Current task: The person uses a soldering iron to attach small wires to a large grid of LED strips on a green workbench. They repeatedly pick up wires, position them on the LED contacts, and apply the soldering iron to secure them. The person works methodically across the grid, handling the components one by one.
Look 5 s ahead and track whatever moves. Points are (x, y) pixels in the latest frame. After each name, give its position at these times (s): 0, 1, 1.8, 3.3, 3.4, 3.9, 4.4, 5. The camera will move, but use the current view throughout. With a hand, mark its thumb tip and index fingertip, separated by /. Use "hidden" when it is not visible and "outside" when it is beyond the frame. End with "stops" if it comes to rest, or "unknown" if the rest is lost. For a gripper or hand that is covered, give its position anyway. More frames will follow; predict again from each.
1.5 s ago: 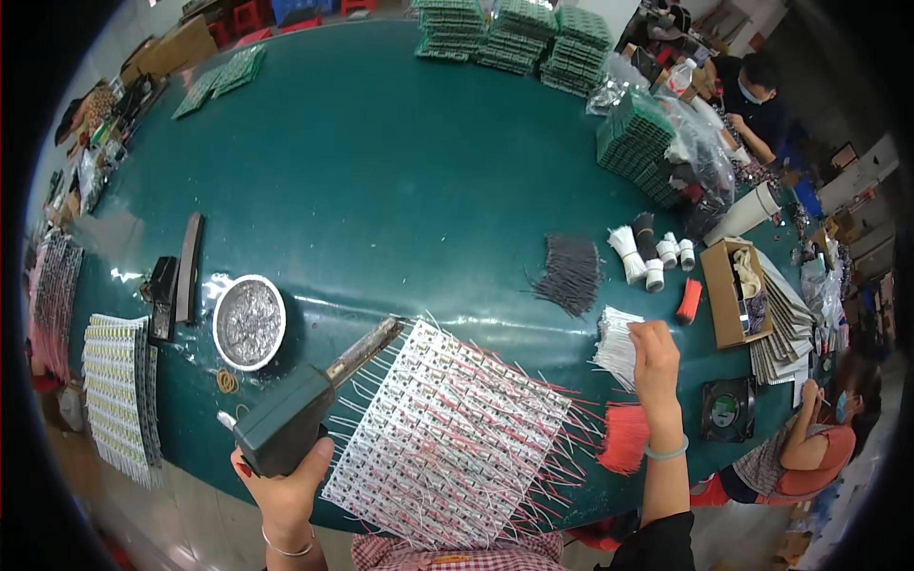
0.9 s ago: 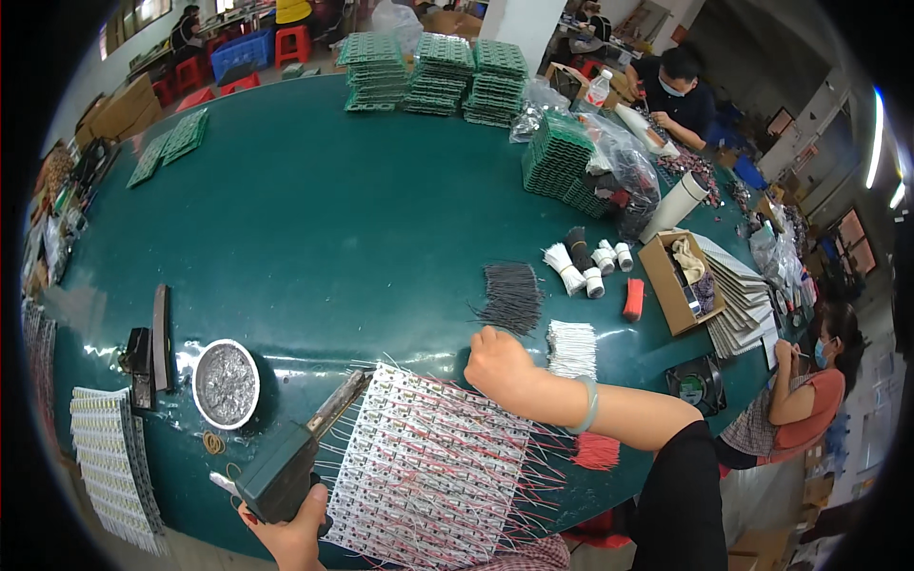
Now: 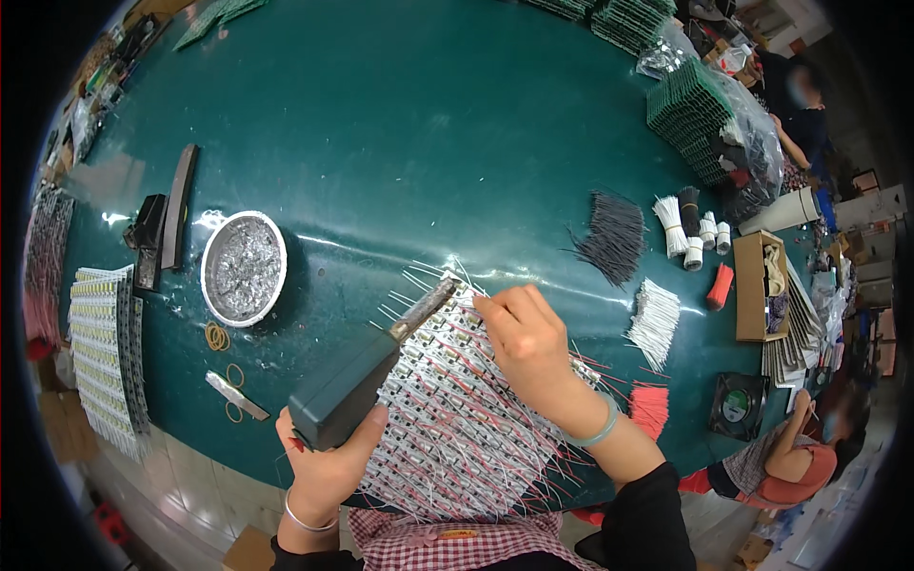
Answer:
dark green soldering gun: (366, 368) (398, 366) (377, 374) (378, 384) (369, 389) (361, 392) (362, 403) (372, 401)
small bunch of white wires: (473, 295) (470, 297) (480, 303) (463, 316) (458, 316) (464, 326) (447, 334) (448, 330)
left hand: (378, 413)/(356, 384) (397, 399)/(385, 390) (383, 414)/(368, 390) (379, 419)/(366, 405) (375, 421)/(361, 406) (370, 429)/(354, 403) (369, 436)/(350, 414) (372, 432)/(360, 419)
right hand: (491, 316)/(480, 301) (487, 323)/(478, 302) (498, 335)/(493, 306) (475, 340)/(465, 314) (475, 340)/(465, 314) (488, 350)/(479, 323) (467, 354)/(457, 332) (466, 347)/(454, 331)

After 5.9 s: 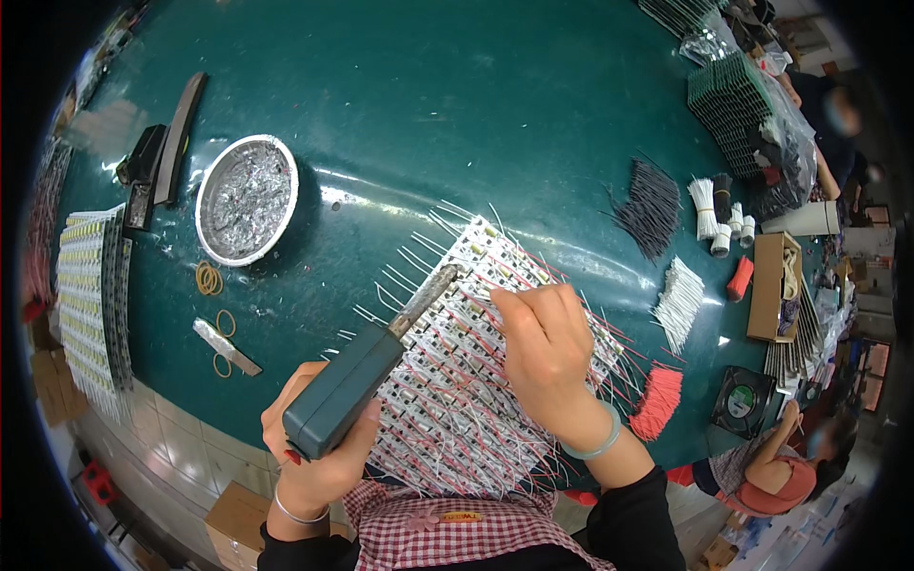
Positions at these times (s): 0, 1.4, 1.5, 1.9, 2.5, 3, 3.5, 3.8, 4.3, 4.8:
dark green soldering gun: (363, 367) (371, 377) (374, 377) (356, 383) (341, 384) (336, 387) (340, 392) (355, 396) (362, 394) (345, 401)
small bunch of white wires: (487, 295) (463, 304) (463, 304) (463, 305) (474, 341) (445, 313) (449, 323) stops
left hand: (371, 405)/(352, 378) (371, 413)/(356, 398) (371, 415)/(358, 401) (363, 421)/(346, 398) (351, 424)/(333, 396) (346, 424)/(328, 397) (349, 427)/(331, 404) (356, 429)/(342, 410) (360, 430)/(348, 414) (351, 434)/(334, 411)
right hand: (504, 323)/(499, 294) (484, 325)/(474, 304) (484, 326)/(474, 304) (482, 326)/(475, 306) (507, 369)/(489, 340) (476, 341)/(456, 313) (477, 343)/(460, 321) stops

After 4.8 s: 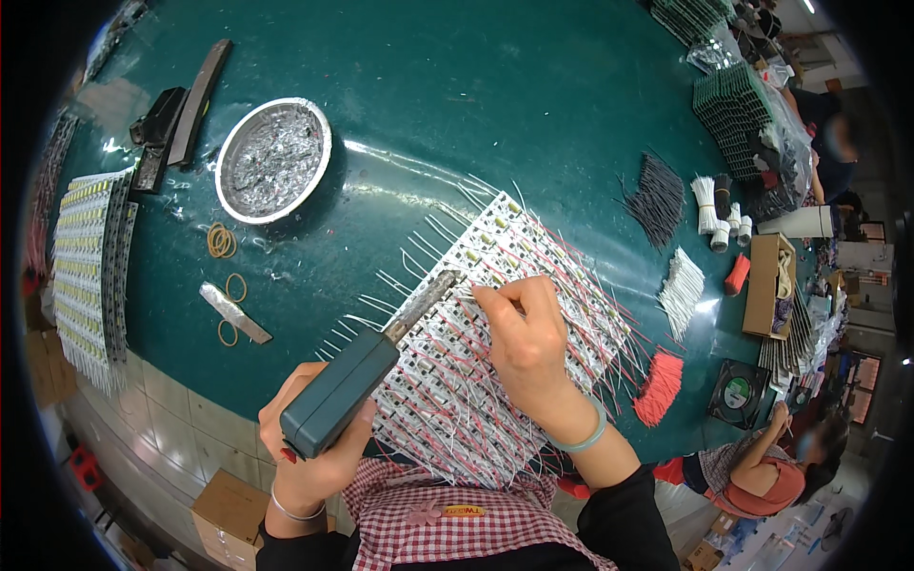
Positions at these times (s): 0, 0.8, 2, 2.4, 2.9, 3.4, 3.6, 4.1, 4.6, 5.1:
dark green soldering gun: (360, 370) (352, 382) (346, 384) (339, 389) (346, 398) (347, 396) (326, 401) (318, 398) (325, 411) (335, 411)
small bunch of white wires: (468, 293) (454, 311) (455, 309) (441, 335) (440, 331) (439, 330) (441, 330) (462, 357) (426, 345) (429, 343)
left hand: (364, 406)/(349, 381) (355, 416)/(339, 394) (351, 419)/(335, 397) (345, 426)/(327, 400) (348, 432)/(333, 411) (347, 428)/(334, 413) (335, 432)/(320, 414) (329, 435)/(313, 413) (331, 443)/(316, 422) (337, 442)/(324, 425)
right hand: (493, 314)/(484, 290) (478, 328)/(466, 311) (480, 329)/(468, 309) (465, 348)/(456, 329) (457, 342)/(453, 327) (463, 344)/(452, 327) (464, 344)/(453, 326) (485, 369)/(474, 352) (450, 357)/(440, 340) (451, 358)/(440, 340)

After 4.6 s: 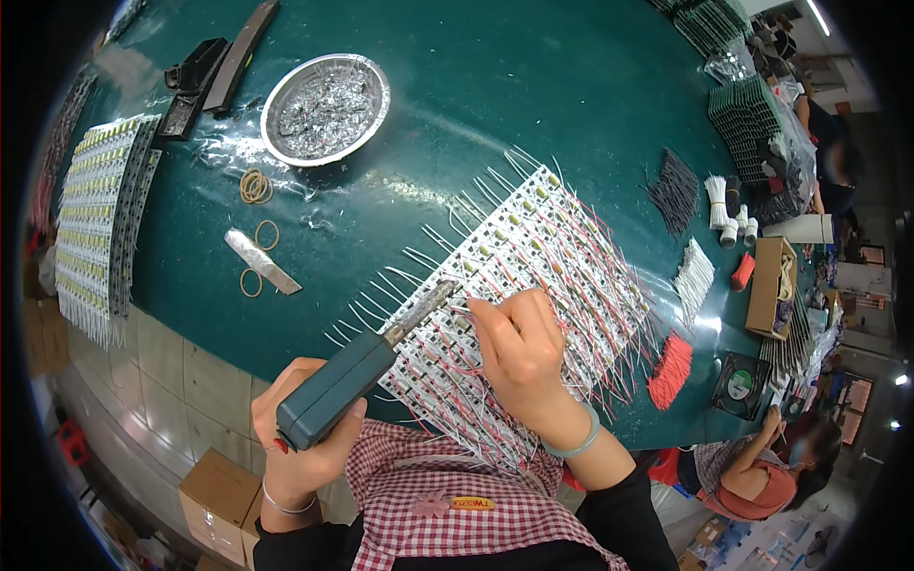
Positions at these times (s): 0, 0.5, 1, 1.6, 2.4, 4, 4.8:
dark green soldering gun: (354, 368) (365, 368) (354, 369) (338, 369) (326, 374) (340, 390) (322, 398)
small bunch of white wires: (463, 307) (465, 305) (464, 304) (458, 319) (440, 321) (448, 318) (449, 346)
left hand: (358, 403)/(344, 379) (364, 403)/(352, 383) (356, 404)/(340, 378) (345, 410)/(327, 381) (337, 414)/(319, 385) (346, 420)/(329, 399) (330, 429)/(313, 403)
right hand: (484, 321)/(478, 301) (484, 323)/(477, 302) (483, 322)/(476, 301) (482, 342)/(469, 316) (467, 349)/(448, 321) (464, 331)/(460, 321) (470, 359)/(463, 344)

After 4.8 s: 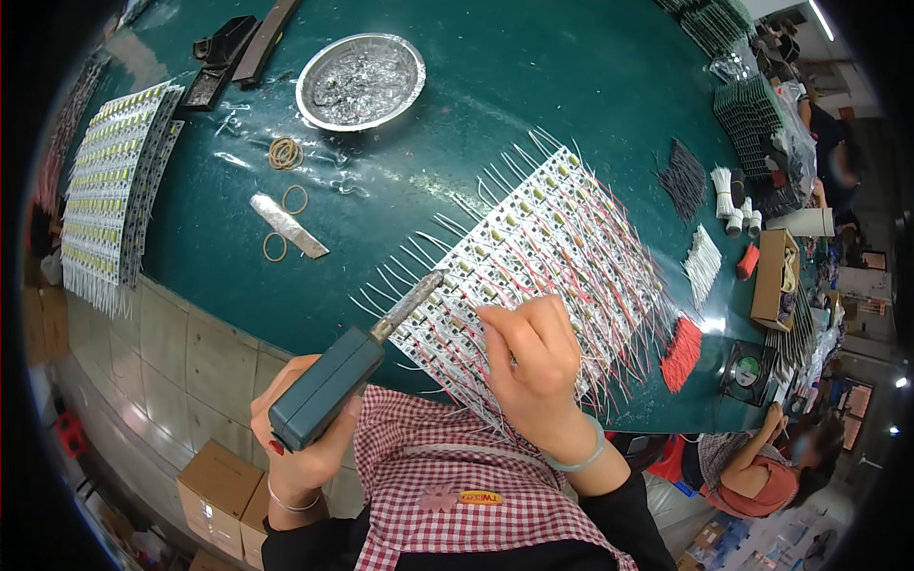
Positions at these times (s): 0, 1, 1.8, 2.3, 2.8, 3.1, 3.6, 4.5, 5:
dark green soldering gun: (344, 365) (365, 370) (330, 373) (321, 378) (321, 376) (320, 374) (321, 369) (344, 386) (353, 384)
small bunch of white wires: (476, 313) (460, 304) (491, 334) (440, 311) (438, 312) (440, 312) (438, 311) (448, 314) (450, 314)
left hand: (351, 398)/(335, 370) (363, 403)/(349, 384) (340, 409)/(323, 381) (334, 415)/(316, 386) (333, 411)/(315, 384) (332, 411)/(315, 384) (333, 409)/(314, 375) (351, 413)/(336, 395) (357, 414)/(343, 398)
right hand: (495, 326)/(490, 308) (474, 316)/(469, 303) (511, 344)/(506, 332) (453, 326)/(451, 311) (455, 326)/(448, 313) (454, 323)/(448, 312) (451, 316)/(447, 310) (459, 317)/(462, 318) (461, 317)/(463, 319)

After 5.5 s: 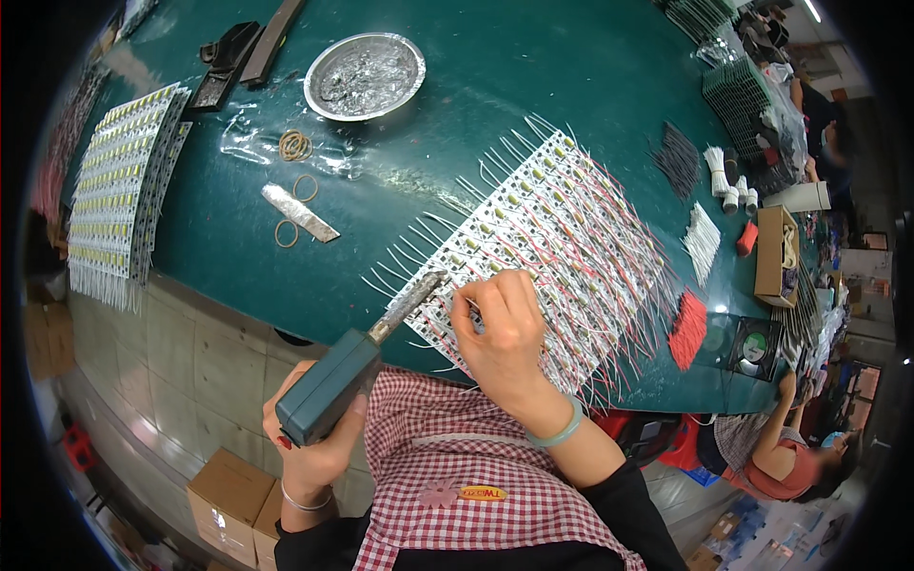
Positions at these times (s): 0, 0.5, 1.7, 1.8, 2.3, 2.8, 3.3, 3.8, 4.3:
dark green soldering gun: (347, 365) (313, 329) (310, 358) (310, 359) (317, 366) (342, 389) (353, 389) stops
short white wire: hidden hidden (695, 237) (696, 239) (580, 278) (446, 308) stops
left hand: (356, 400)/(340, 374) (334, 366)/(311, 336) (341, 395)/(314, 374) (339, 395)/(314, 373) (347, 407)/(321, 378) (360, 425)/(341, 398) (363, 418)/(347, 395) stops
right hand: (467, 294)/(472, 297) (588, 304)/(595, 303) (697, 244)/(699, 242) (699, 246)/(700, 244) (592, 291)/(593, 277) (460, 322)/(456, 309) (465, 322)/(461, 309) (460, 323)/(457, 310) (458, 326)/(455, 309)

